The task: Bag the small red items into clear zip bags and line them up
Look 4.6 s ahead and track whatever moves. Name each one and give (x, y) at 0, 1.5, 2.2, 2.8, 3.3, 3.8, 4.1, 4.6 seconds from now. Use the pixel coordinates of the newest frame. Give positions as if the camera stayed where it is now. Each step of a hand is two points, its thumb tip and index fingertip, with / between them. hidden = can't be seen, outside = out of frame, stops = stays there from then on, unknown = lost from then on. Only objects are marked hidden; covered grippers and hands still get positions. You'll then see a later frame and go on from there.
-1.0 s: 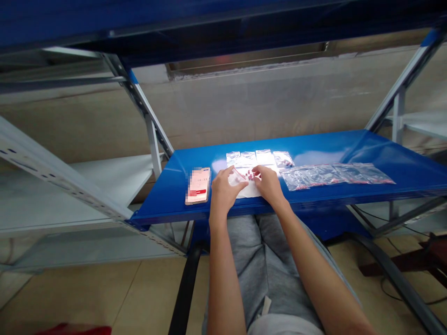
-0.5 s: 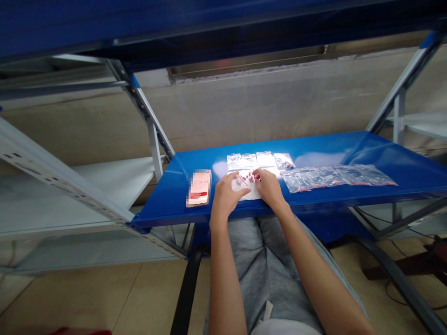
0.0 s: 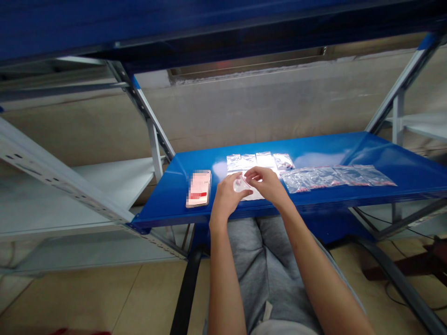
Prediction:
left hand: (251, 191)/(245, 173) (251, 188)/(243, 170) (248, 189)/(241, 171) (248, 190)/(241, 173) (250, 190)/(244, 172) (250, 189)/(243, 170) (227, 183)/(224, 171) (245, 187)/(235, 166)
right hand: (249, 179)/(245, 178) (246, 176)/(244, 179) (253, 181)/(249, 182) (253, 179)/(250, 180) (245, 179)/(244, 183) (241, 182)/(241, 187) (244, 177)/(246, 183) (240, 177)/(241, 184)

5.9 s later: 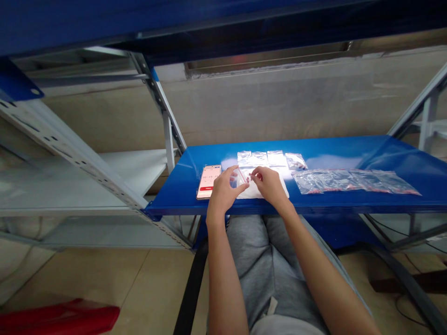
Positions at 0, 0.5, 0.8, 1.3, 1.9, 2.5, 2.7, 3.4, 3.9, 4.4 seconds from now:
left hand: (247, 185)/(240, 167) (258, 186)/(252, 168) (254, 185)/(245, 167) (247, 179)/(237, 166) (249, 183)/(239, 166) (253, 185)/(245, 167) (252, 185)/(244, 167) (243, 179)/(236, 168) (249, 182)/(240, 167) (248, 181)/(240, 167)
right hand: (253, 176)/(251, 179) (252, 177)/(250, 182) (254, 172)/(252, 175) (252, 181)/(249, 180) (253, 176)/(251, 177) (249, 172)/(246, 174) (252, 171)/(249, 172) (249, 179)/(246, 180) (246, 172)/(243, 175) (244, 174)/(244, 181)

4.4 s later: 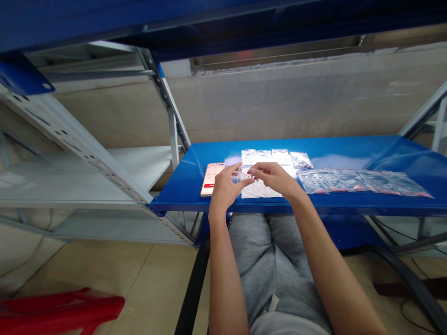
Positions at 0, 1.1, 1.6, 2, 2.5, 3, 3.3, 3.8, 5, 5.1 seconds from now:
clear zip bag with red seal: (242, 177) (251, 181) (255, 180) (259, 178) (258, 178) (261, 178) (262, 181) stops
left hand: (253, 178)/(245, 163) (246, 165)/(246, 168) (248, 164)/(247, 168) (243, 167)/(242, 167) (244, 169)/(244, 168) (250, 162)/(253, 170) (252, 165)/(254, 171) (256, 165)/(259, 171) (263, 168)/(263, 172) (262, 168)/(262, 170)
right hand: (249, 171)/(249, 177) (258, 169)/(258, 170) (262, 166)/(265, 172) (266, 164)/(268, 171) (266, 165)/(268, 171) (266, 165)/(268, 172) (265, 165)/(268, 173) (264, 164)/(267, 171) (260, 169)/(264, 176) (262, 168)/(266, 176)

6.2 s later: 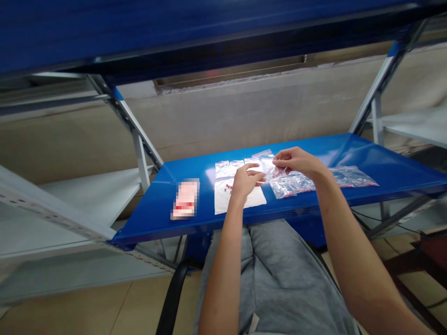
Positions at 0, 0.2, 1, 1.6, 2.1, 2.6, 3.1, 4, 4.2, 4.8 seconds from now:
clear zip bag with red seal: (265, 165) (277, 157) (287, 165) stops
clear zip bag with red seal: (251, 161) (251, 161) (252, 163) (252, 165) (251, 161) (236, 160) (237, 188) (227, 191) (223, 192) (217, 192)
left hand: (265, 175)/(261, 167) (274, 163)/(268, 154) (260, 161)/(260, 162) (256, 169)/(257, 169) (253, 171)/(256, 169) (243, 175)/(229, 147) (248, 194)/(236, 168) (236, 194)/(226, 179) (233, 193)/(223, 180) (224, 192)/(214, 179)
right hand: (270, 164)/(274, 166) (280, 157)/(284, 158) (290, 157)/(290, 151) (256, 162)/(252, 159) (259, 154)/(256, 156) (250, 156)/(248, 156) (240, 187)/(242, 189) (235, 176)/(239, 185) (247, 164)/(246, 178) (244, 171)/(245, 178)

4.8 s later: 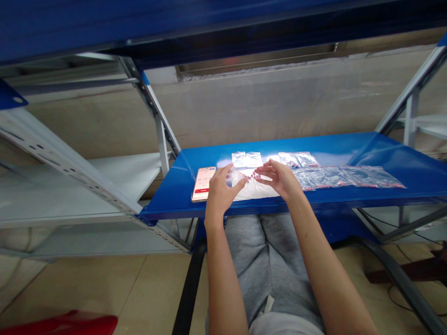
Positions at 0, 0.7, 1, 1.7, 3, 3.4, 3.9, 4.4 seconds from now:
left hand: (245, 178)/(235, 165) (247, 186)/(240, 173) (248, 186)/(241, 174) (253, 186)/(246, 172) (246, 178)/(238, 168) (248, 180)/(240, 168) (248, 182)/(242, 169) (241, 181)/(235, 169)
right hand: (266, 160)/(265, 167) (249, 179)/(246, 182) (251, 174)/(250, 177) (247, 177)/(247, 183) (260, 175)/(257, 176) (256, 171)/(255, 174) (242, 173)/(241, 178) (246, 179)/(241, 178)

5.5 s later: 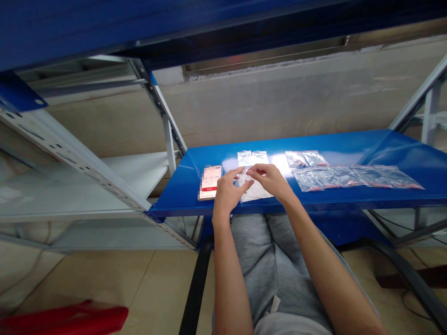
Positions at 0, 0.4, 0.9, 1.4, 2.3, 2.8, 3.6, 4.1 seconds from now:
left hand: (252, 181)/(246, 167) (252, 180)/(246, 167) (250, 180)/(244, 167) (252, 181)/(247, 169) (254, 180)/(248, 168) (246, 174)/(245, 165) (244, 173)/(241, 164) (257, 181)/(241, 159)
right hand: (249, 172)/(248, 177) (255, 170)/(253, 173) (260, 177)/(257, 178) (257, 174)/(255, 176) (251, 174)/(253, 182) (254, 174)/(255, 179) (253, 170)/(254, 175) (250, 168)/(252, 173)

